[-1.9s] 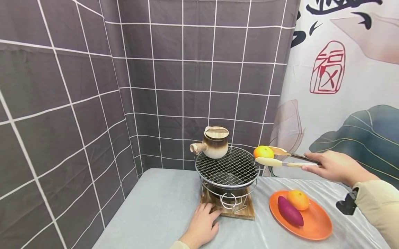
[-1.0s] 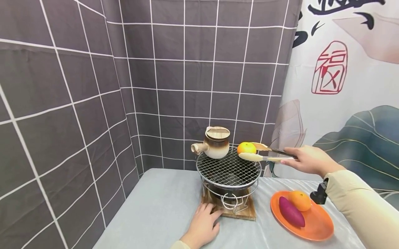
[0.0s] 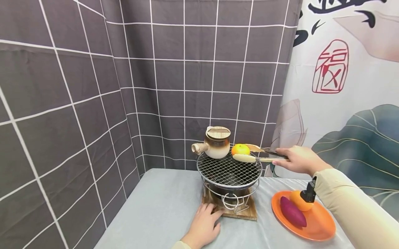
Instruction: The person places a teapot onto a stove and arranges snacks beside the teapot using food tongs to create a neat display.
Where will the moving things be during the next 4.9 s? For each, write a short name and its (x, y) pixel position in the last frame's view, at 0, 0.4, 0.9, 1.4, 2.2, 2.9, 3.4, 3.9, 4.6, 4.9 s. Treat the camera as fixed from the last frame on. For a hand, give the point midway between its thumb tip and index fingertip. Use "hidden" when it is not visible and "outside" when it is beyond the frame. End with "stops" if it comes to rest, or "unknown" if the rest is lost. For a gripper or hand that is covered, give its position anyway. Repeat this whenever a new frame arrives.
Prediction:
food tongs with cream tips: (262, 155) (262, 155) (268, 155) (284, 157) (313, 175) (323, 190) (326, 199) (326, 206) stops
right hand: (278, 158) (277, 157) (284, 157) (303, 162) (337, 182) (346, 198) (348, 209) (349, 217) stops

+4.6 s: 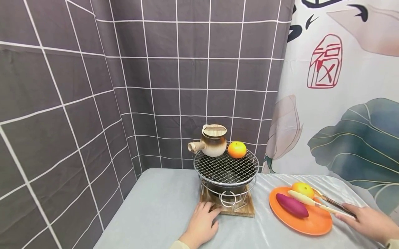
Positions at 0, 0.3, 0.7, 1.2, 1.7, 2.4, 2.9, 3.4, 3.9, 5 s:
food tongs with cream tips: (324, 203) (324, 201) (321, 194) (315, 183) (308, 169) (294, 155) (280, 155) (269, 157) (265, 158) (265, 158)
orange mandarin: (302, 192) (303, 191) (299, 185) (291, 174) (283, 162) (270, 151) (256, 153) (247, 157) (243, 159) (237, 160)
right hand: (344, 215) (345, 213) (341, 203) (337, 190) (330, 175) (315, 158) (299, 157) (288, 159) (283, 160) (284, 161)

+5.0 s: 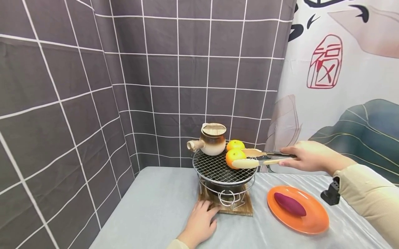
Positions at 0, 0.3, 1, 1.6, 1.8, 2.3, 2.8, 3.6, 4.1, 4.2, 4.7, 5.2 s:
food tongs with cream tips: (264, 158) (265, 159) (269, 159) (288, 159) (298, 163) (311, 179) (315, 194) (318, 205) (318, 207) (318, 207) (318, 195) (318, 178)
purple sweet potato: (290, 204) (290, 204) (290, 204) (290, 204) (290, 204) (290, 204) (290, 204) (290, 204) (290, 203) (290, 203) (291, 192) (289, 177)
right hand: (283, 161) (284, 162) (288, 161) (310, 162) (320, 167) (334, 184) (338, 198) (340, 211) (340, 212) (340, 212) (341, 200) (343, 182)

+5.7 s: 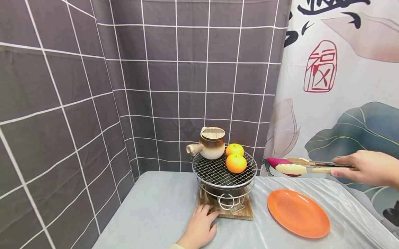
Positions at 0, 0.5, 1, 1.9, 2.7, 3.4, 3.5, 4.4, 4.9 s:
food tongs with cream tips: (313, 167) (304, 154) (291, 149) (267, 144) (245, 149) (235, 156) (234, 158) (231, 161) (230, 162)
purple sweet potato: (284, 167) (275, 155) (263, 152) (240, 147) (220, 154) (213, 161) (213, 163) (214, 166) (213, 167)
right hand: (338, 170) (329, 156) (314, 151) (288, 144) (264, 148) (253, 155) (252, 156) (250, 163) (249, 164)

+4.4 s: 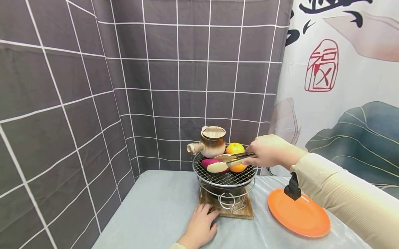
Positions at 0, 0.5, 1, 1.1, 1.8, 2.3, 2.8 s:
food tongs with cream tips: (232, 160) (231, 161) (231, 161) (231, 160) (233, 152) (243, 147) (261, 143)
right hand: (251, 162) (250, 163) (250, 162) (250, 162) (250, 151) (263, 147) (281, 146)

